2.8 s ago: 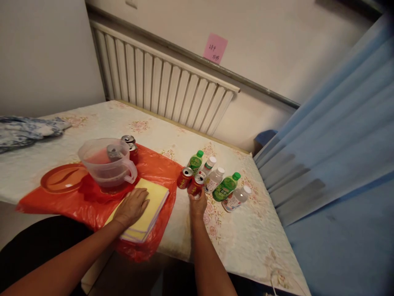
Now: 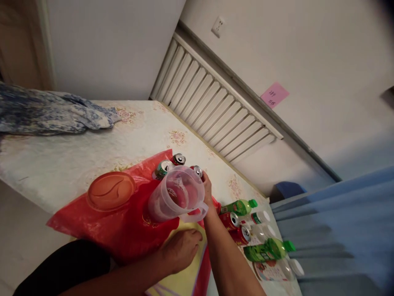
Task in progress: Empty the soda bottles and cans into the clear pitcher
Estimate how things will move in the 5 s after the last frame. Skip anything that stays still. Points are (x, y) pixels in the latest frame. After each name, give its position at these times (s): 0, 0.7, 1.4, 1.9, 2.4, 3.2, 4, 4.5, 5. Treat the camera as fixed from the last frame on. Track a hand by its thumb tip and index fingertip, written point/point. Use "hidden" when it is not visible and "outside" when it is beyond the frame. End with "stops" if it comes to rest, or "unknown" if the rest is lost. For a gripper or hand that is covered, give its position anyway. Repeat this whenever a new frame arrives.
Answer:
clear plastic pitcher: (175, 196) (175, 196) (175, 196) (176, 195) (197, 182) (236, 211) (228, 231) (229, 233) (226, 230)
red drink can with yellow lettering: hidden (218, 226) (207, 253) (200, 269) (199, 270) (187, 208) (182, 205) stops
left hand: (195, 246)/(199, 249) (204, 248)/(204, 216) (198, 273)/(207, 244) outside/(198, 258) outside/(197, 260) (177, 226)/(188, 202) (174, 221)/(184, 199) stops

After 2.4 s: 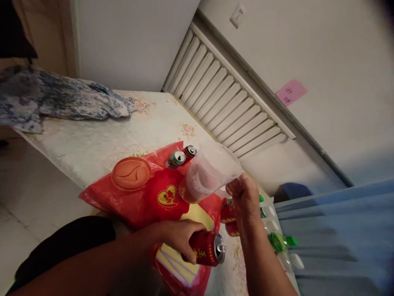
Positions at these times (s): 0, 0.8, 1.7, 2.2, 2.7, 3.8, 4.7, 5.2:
clear plastic pitcher: (211, 171) (247, 199) (238, 217) (238, 218) (236, 215) stops
red drink can with yellow lettering: (207, 248) (198, 195) (194, 192) stops
left hand: (192, 269)/(205, 240) (189, 209)/(199, 189) (187, 204)/(196, 186) (187, 204)/(195, 184) (185, 203)/(194, 186) stops
right hand: (240, 174)/(244, 190) (285, 192)/(291, 210) (261, 202)/(257, 194) (259, 199)/(255, 192) (254, 195)/(251, 189) (251, 191)/(248, 185) stops

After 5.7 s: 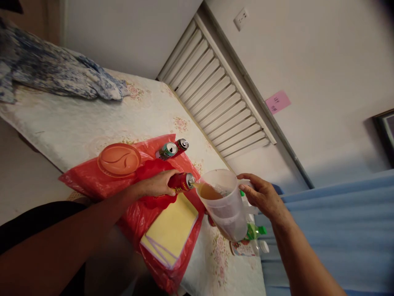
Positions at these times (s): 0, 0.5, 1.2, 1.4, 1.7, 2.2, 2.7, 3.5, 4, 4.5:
clear plastic pitcher: (222, 204) (223, 204) (223, 205) (223, 205) (223, 205) (222, 205) (217, 206) (211, 197) (189, 173) (178, 172)
red drink can with yellow lettering: (182, 182) (182, 182) (182, 183) (182, 183) (181, 183) (181, 183) (181, 183) (180, 172) (167, 151) (156, 146)
left hand: (175, 193)/(184, 180) (174, 193)/(183, 182) (174, 193)/(182, 180) (174, 193)/(183, 180) (174, 193)/(183, 181) (174, 194)/(183, 182) (173, 194)/(181, 182) (174, 183)/(179, 167) (168, 162)/(166, 145) (160, 158)/(153, 142)
right hand: (238, 184)/(235, 180) (238, 184)/(235, 180) (238, 184)/(235, 180) (238, 184)/(235, 180) (238, 185)/(235, 180) (237, 186)/(234, 181) (233, 188)/(231, 183) (244, 181)/(239, 181) (225, 175)/(223, 185) (207, 181)/(202, 186)

